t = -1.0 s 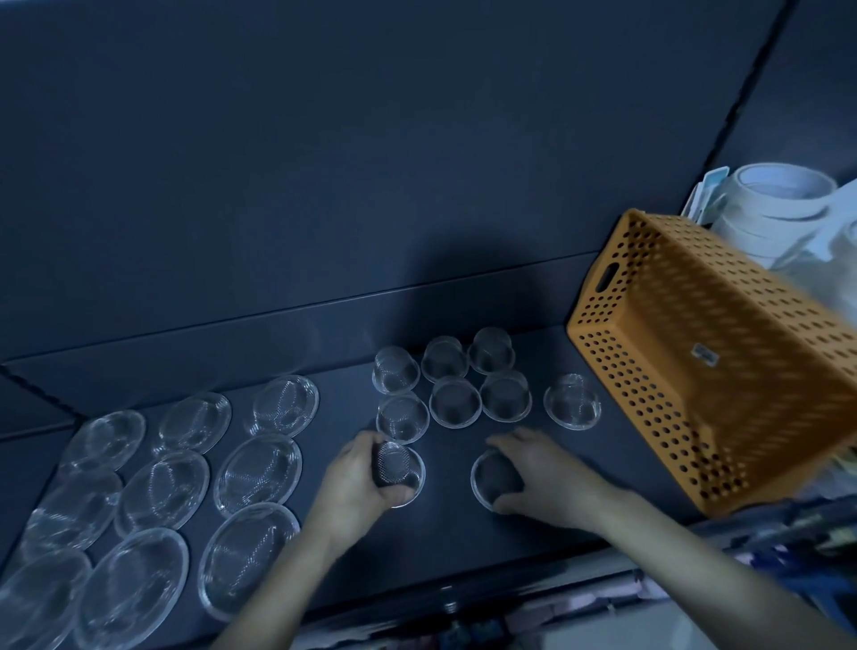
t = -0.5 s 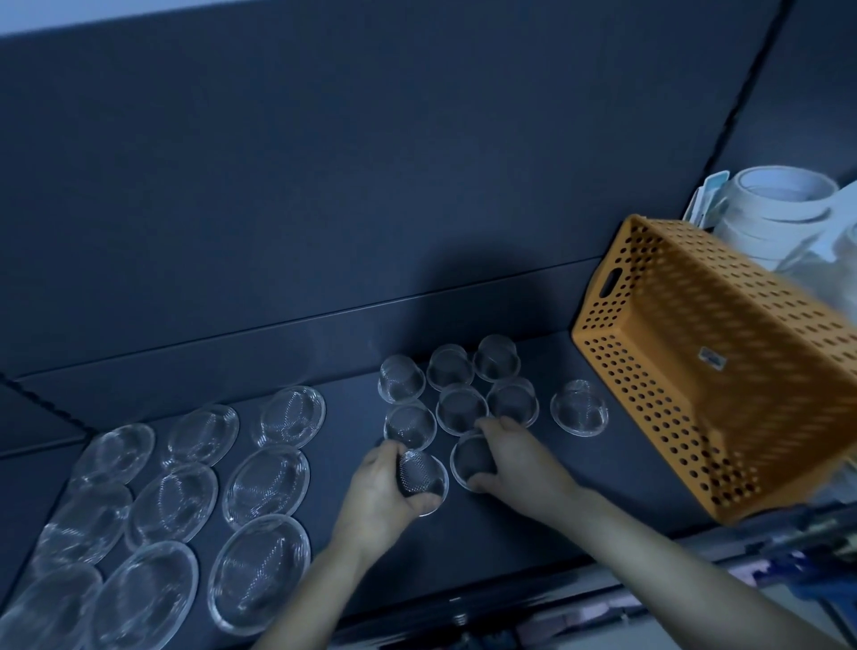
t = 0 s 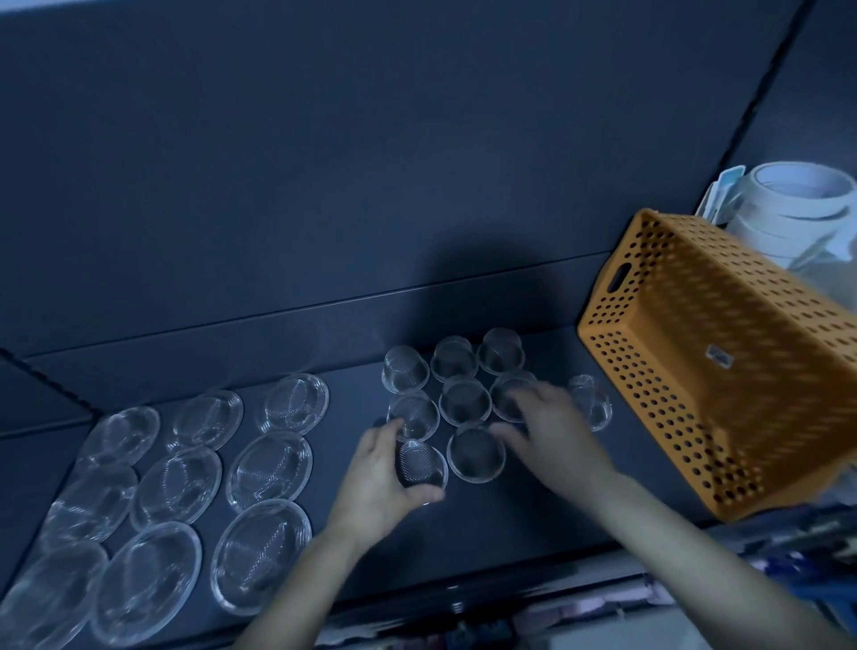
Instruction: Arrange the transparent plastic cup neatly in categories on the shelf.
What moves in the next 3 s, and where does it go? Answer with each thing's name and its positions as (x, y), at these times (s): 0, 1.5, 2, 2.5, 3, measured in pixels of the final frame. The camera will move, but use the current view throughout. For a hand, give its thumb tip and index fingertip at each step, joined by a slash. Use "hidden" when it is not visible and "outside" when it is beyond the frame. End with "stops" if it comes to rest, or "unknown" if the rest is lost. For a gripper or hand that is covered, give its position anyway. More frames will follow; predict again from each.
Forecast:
transparent plastic cup: (588, 402) (533, 441) stops
left hand: (445, 490)/(404, 415) (463, 483)/(408, 392) (460, 466)/(417, 392) (461, 463)/(410, 391) (457, 459)/(408, 393)
right hand: (494, 423)/(508, 393) (505, 462)/(539, 374) (499, 457)/(533, 375) (500, 458)/(529, 377) (501, 457)/(529, 381)

